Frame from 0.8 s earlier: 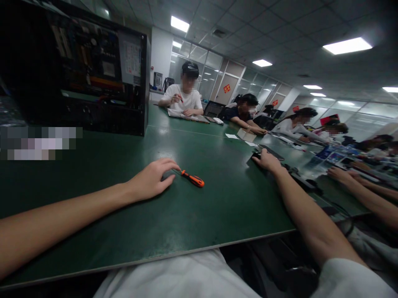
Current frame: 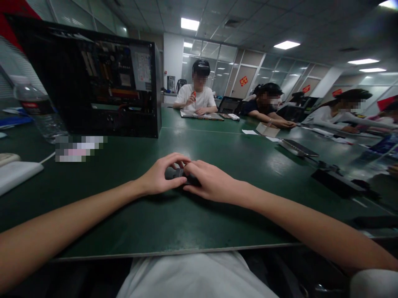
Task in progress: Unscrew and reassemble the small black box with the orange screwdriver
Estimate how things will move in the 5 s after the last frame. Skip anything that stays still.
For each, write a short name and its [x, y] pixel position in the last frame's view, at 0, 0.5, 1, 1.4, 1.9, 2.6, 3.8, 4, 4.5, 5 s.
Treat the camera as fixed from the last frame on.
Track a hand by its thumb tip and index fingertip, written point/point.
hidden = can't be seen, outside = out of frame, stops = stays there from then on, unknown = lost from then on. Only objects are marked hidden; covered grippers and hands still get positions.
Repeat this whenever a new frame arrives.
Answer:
orange and black screwdriver: [200, 176] [200, 176] [204, 169] [213, 148] [222, 129] [223, 140] [225, 140] [224, 141] hidden hidden
small black box: [188, 176] [197, 182] stops
left hand: [187, 180]/[191, 164] [189, 185]/[193, 171] [193, 182]/[197, 170] [198, 183]/[200, 174] [203, 184]/[205, 175] [204, 184]/[205, 174] [203, 184]/[203, 173] [203, 184]/[204, 173] [192, 190]/[196, 173] [191, 187]/[194, 174]
right hand: [185, 190]/[184, 180] [207, 174]/[202, 169] [209, 173]/[204, 163] [219, 148]/[216, 145] [218, 131]/[216, 132] [218, 138]/[211, 138] [216, 137]/[210, 136] [217, 138]/[210, 137] [212, 148]/[206, 144] [206, 151]/[200, 151]

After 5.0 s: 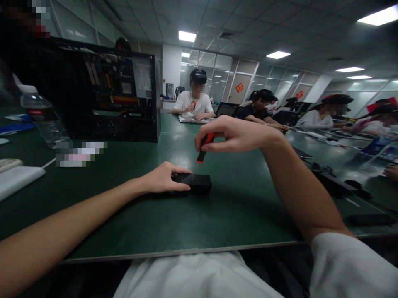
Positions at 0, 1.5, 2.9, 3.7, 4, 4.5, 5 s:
orange and black screwdriver: [203, 151] [244, 174] [220, 171] [212, 175] [213, 177] [215, 176] [220, 165]
small black box: [196, 184] [200, 184] [200, 184] [197, 185] [189, 187] [186, 189] [188, 172]
flat black box lid: [196, 179] [199, 181] [200, 181] [197, 182] [189, 184] [187, 187] [188, 170]
left hand: [190, 190]/[194, 177] [207, 189]/[206, 178] [208, 194]/[205, 178] [204, 195]/[203, 180] [196, 196]/[197, 181] [193, 197]/[194, 182] [196, 179]/[195, 169]
right hand: [204, 153]/[199, 153] [249, 178]/[236, 175] [226, 168]/[215, 169] [214, 172]/[206, 171] [215, 178]/[205, 174] [219, 177]/[207, 172] [226, 166]/[215, 162]

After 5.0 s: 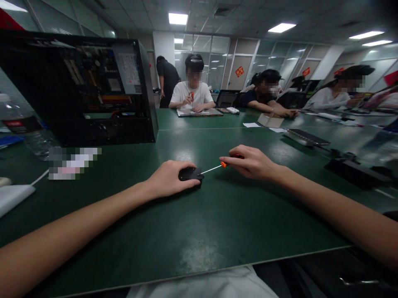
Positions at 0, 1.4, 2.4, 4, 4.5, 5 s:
orange and black screwdriver: [226, 164] [216, 168] [213, 163] [219, 163] stops
small black box: [190, 175] [192, 176] [196, 175] [298, 141] [303, 149] [303, 149]
flat black box lid: [190, 173] [192, 170] [195, 159] [190, 159] [199, 162] [237, 137]
left hand: [200, 184]/[198, 171] [185, 180]/[183, 167] [190, 165]/[190, 162] [184, 160]/[185, 159] [193, 163]/[191, 164] [200, 172]/[202, 172]
right hand: [233, 165]/[221, 161] [221, 172]/[213, 166] [215, 167]/[209, 163] [290, 142]/[300, 142] [254, 130]/[248, 129] [242, 142]/[237, 138]

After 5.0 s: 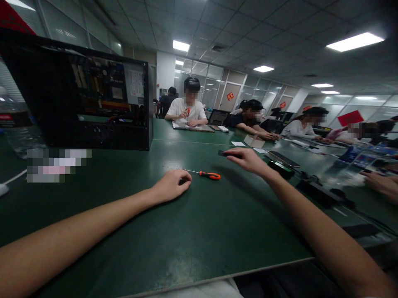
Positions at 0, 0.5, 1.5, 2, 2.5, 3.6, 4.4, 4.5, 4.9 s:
small black box: [282, 169] [282, 169] [282, 169] [282, 169] [282, 169] [274, 167] [282, 168] stops
flat black box lid: [226, 153] [277, 161] [275, 161] [278, 164] [282, 165] [275, 162] [283, 165] stops
small black box: [318, 194] [318, 194] [318, 194] [318, 194] [318, 194] hidden [314, 191] [312, 188] [229, 164]
left hand: [191, 183]/[192, 182] [191, 188]/[193, 190] [190, 188]/[193, 189] [190, 188]/[193, 189] [190, 188]/[193, 190] [191, 188]/[193, 189] [191, 188]/[193, 189] [191, 187]/[193, 189] [192, 181]/[189, 161]
right hand: [231, 158]/[226, 154] [279, 163]/[280, 163] [275, 163]/[276, 161] [277, 164]/[278, 162] [285, 167]/[287, 165] [269, 162]/[271, 158] [317, 185]/[324, 184] [314, 182]/[320, 183] [230, 168]/[232, 163]

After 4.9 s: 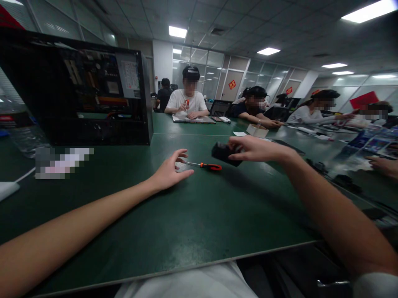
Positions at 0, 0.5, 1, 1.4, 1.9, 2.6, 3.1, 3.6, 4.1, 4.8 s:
orange and black screwdriver: [210, 166] [205, 164] [217, 146] [220, 147] [217, 159] [199, 140] [197, 137] [202, 142] [200, 140] [198, 144]
small black box: [226, 154] [191, 172] stops
left hand: [193, 173]/[188, 153] [189, 175]/[188, 166] [189, 177]/[187, 168] [191, 179]/[191, 166] [191, 180]/[192, 166] [191, 179]/[191, 166] [189, 174]/[188, 166] [190, 175]/[188, 167] stops
right hand: [231, 159]/[232, 153] [205, 169]/[202, 163] [217, 141]/[218, 138] [222, 141]/[223, 135] [215, 162]/[213, 156] [198, 138]/[190, 125] [199, 138]/[193, 129] [206, 146]/[196, 144] [197, 145]/[197, 141] [196, 146]/[194, 143]

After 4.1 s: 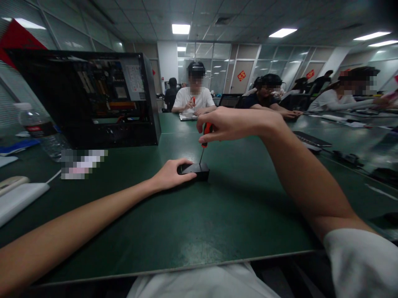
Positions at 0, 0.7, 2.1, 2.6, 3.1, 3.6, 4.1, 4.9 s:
orange and black screwdriver: [206, 137] [203, 141] [199, 146] [193, 144] [205, 150] [229, 150] [227, 154] [215, 168]
left hand: [197, 175]/[195, 166] [198, 178]/[196, 168] [195, 171]/[198, 174] [194, 171]/[195, 173] [194, 175]/[194, 173] [199, 179]/[199, 170] [199, 179]/[200, 170] [192, 177]/[192, 168]
right hand: [203, 143]/[202, 138] [201, 144]/[199, 141] [187, 146]/[186, 136] [190, 143]/[188, 137] [205, 157]/[198, 154] [233, 154]/[221, 158] [226, 165]/[221, 166] [216, 171]/[209, 167]

